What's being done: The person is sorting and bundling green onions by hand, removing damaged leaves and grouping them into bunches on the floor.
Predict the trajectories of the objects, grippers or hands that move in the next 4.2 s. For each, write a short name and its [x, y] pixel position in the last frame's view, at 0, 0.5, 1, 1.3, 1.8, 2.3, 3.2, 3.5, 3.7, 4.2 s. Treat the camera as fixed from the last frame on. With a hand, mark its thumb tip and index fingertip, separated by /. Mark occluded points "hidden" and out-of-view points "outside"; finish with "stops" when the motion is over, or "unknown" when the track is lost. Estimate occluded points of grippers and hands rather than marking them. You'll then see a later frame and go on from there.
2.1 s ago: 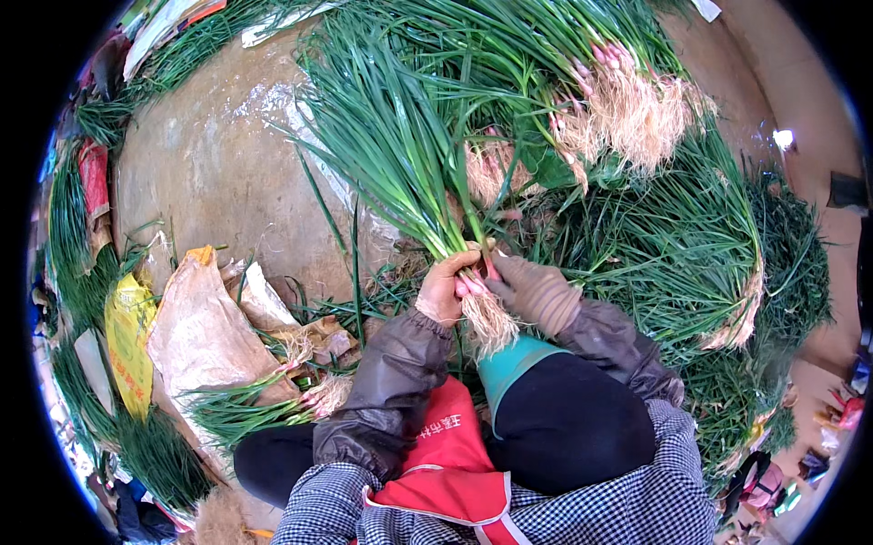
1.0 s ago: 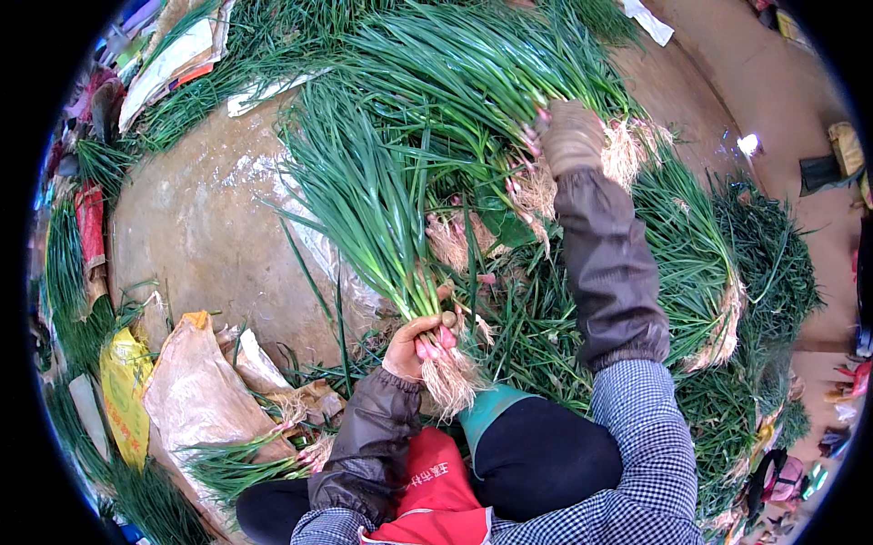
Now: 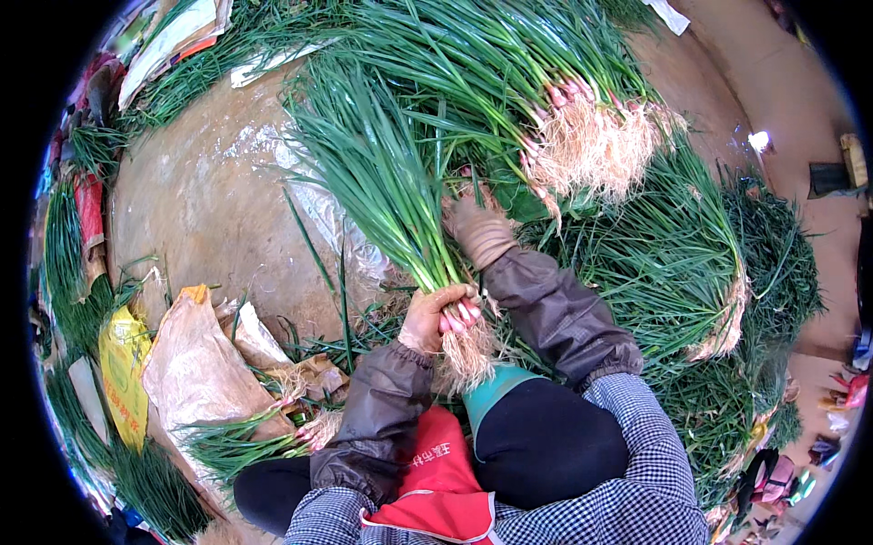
large bunch of green onions: [405, 225] [382, 220] [390, 226] [390, 230] [380, 226] [392, 231] [385, 229] [387, 230] [380, 236] [391, 226]
left hand: [459, 286]/[469, 293] [428, 282]/[450, 264] [441, 286]/[455, 276] [441, 287]/[454, 274] [429, 287]/[445, 271] [437, 287]/[454, 274] [429, 288]/[446, 275] [429, 286]/[452, 273] [426, 289]/[449, 288] [439, 287]/[457, 272]
right hand: [457, 211]/[466, 214] [534, 112]/[536, 104] [456, 246]/[459, 232] [477, 274]/[484, 272] [526, 128]/[536, 113] [460, 263]/[467, 255] [448, 236]/[466, 235] [477, 297]/[477, 282] [477, 307]/[468, 301] [455, 228]/[470, 220]

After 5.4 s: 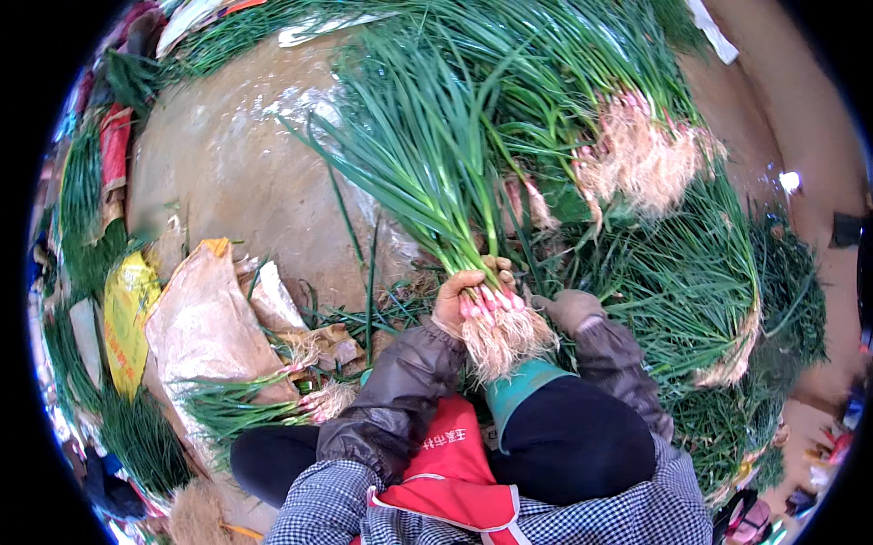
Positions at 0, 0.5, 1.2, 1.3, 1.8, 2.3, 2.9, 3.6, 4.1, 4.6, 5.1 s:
large bunch of green onions: [439, 207] [436, 190] [380, 206] [341, 242] [79, 409] [145, 325] [117, 371] [92, 316] [187, 309] [217, 291] [217, 291]
left hand: [477, 274]/[497, 260] [489, 273]/[506, 258] [483, 186]/[514, 184] [443, 205]/[483, 208] [98, 395]/[100, 398] [153, 335]/[157, 327] [139, 435]/[130, 394] [107, 348]/[110, 312] [200, 320]/[207, 321] [361, 248]/[375, 243] [504, 323]/[512, 330]
right hand: [547, 299]/[563, 308] [528, 210]/[525, 201] [482, 426]/[460, 378] [445, 474]/[413, 444] [492, 283]/[476, 294] [503, 268]/[499, 273] [333, 289]/[317, 231] [536, 309]/[558, 301] [495, 281]/[487, 265] [553, 377]/[557, 373] [518, 280]/[520, 273]

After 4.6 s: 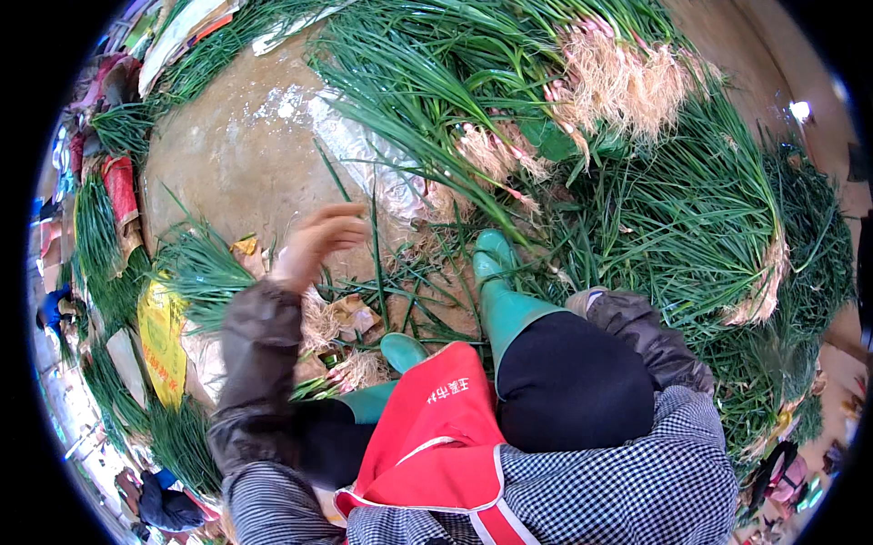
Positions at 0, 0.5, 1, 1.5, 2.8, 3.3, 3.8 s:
bunch of green onions: [457, 177] [455, 188] [423, 186] [398, 187] [415, 172] [418, 173] [399, 168]
left hand: [344, 218]/[359, 211] [506, 269]/[516, 276] [503, 252]/[517, 261] [452, 235]/[458, 224] [463, 220]/[481, 216] [469, 223]/[487, 236] [487, 238]/[500, 251]
right hand: [568, 320]/[574, 316] [516, 226]/[519, 220] [469, 229]/[471, 227] [512, 200]/[520, 174] [479, 254]/[476, 244] [496, 213]/[494, 212] [486, 225]/[494, 218]

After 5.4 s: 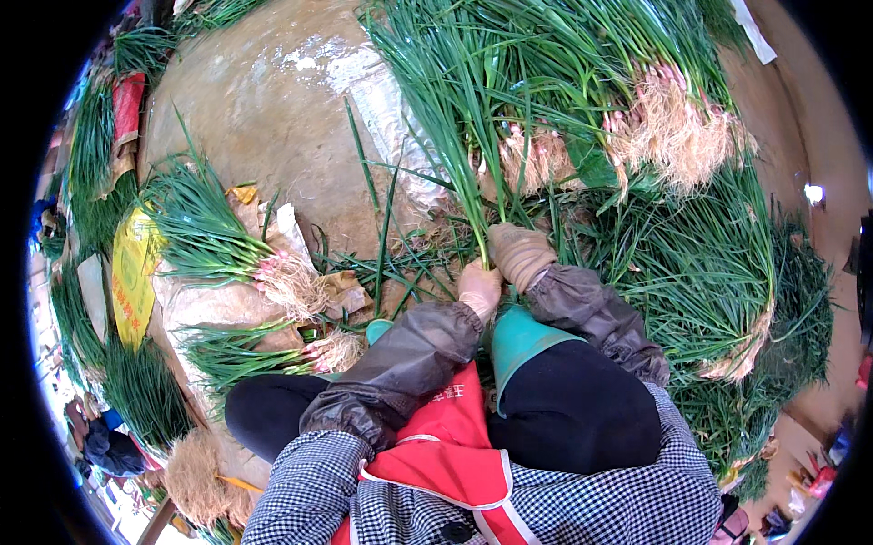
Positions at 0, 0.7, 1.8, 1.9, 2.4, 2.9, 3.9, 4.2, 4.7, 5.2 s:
bunch of green onions: [461, 177] [477, 182] [449, 146] [448, 151] [454, 127] [436, 138] [434, 164] [438, 169] [444, 179] [446, 177]
handful of loose green onions: hidden hidden hidden hidden [625, 33] [533, 40] [520, 92] stops
left hand: [501, 258]/[505, 264] [514, 238]/[531, 254] [495, 209]/[515, 212] [494, 207]/[511, 210] [503, 214]/[519, 216] [497, 217]/[516, 226] [490, 224]/[506, 237] [491, 233]/[504, 247] [495, 241]/[507, 243] [487, 225]/[506, 227]
right hand: [491, 246]/[504, 242] [540, 219]/[545, 221] [617, 96]/[623, 102] [577, 150]/[582, 148] [647, 62]/[660, 48] [597, 139]/[584, 97] [524, 213]/[533, 201] [495, 240]/[498, 234] [559, 160]/[564, 145] [519, 272]/[507, 262]

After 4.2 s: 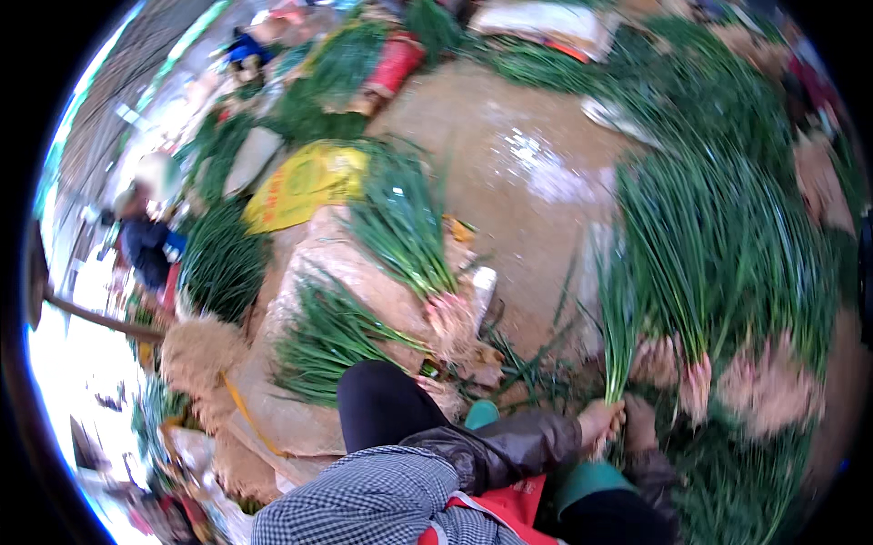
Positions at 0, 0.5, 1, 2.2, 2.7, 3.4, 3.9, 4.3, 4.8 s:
bunch of green onions: [618, 334] [618, 343] [622, 343] [620, 347] [618, 343] [622, 353] [620, 345] stops
right hand: [620, 406]/[623, 404] [695, 374]/[703, 364] [626, 436]/[621, 426] [635, 388]/[637, 390] [685, 376]/[688, 378] [630, 382]/[627, 383] [630, 398]/[634, 398] [634, 399]/[634, 400] [624, 380]/[624, 376]

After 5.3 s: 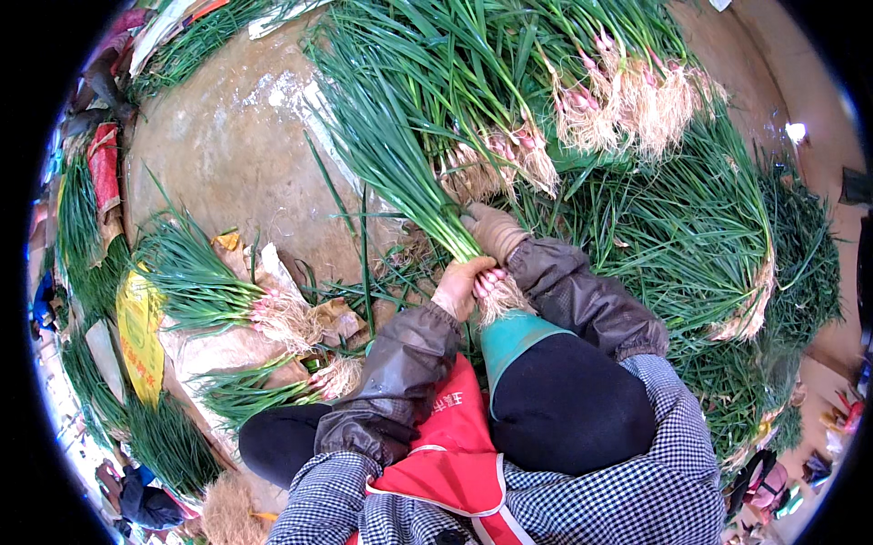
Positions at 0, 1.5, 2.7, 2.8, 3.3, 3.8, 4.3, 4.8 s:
bunch of green onions: [420, 202] [403, 184] [388, 186] [389, 186] [391, 186] [401, 179] [413, 181] [417, 183]
left hand: [489, 260]/[498, 268] [458, 232]/[468, 224] [442, 237]/[452, 239] [434, 238]/[444, 236] [441, 238]/[446, 221] [452, 229]/[456, 206] [463, 229]/[476, 226] [472, 236]/[484, 229]
right hand: [460, 222]/[465, 219] [477, 167]/[484, 160] [528, 216]/[549, 213] [524, 219]/[545, 215] [476, 238]/[477, 243] [514, 183]/[520, 178] [497, 249]/[492, 240] [497, 210]/[509, 201]

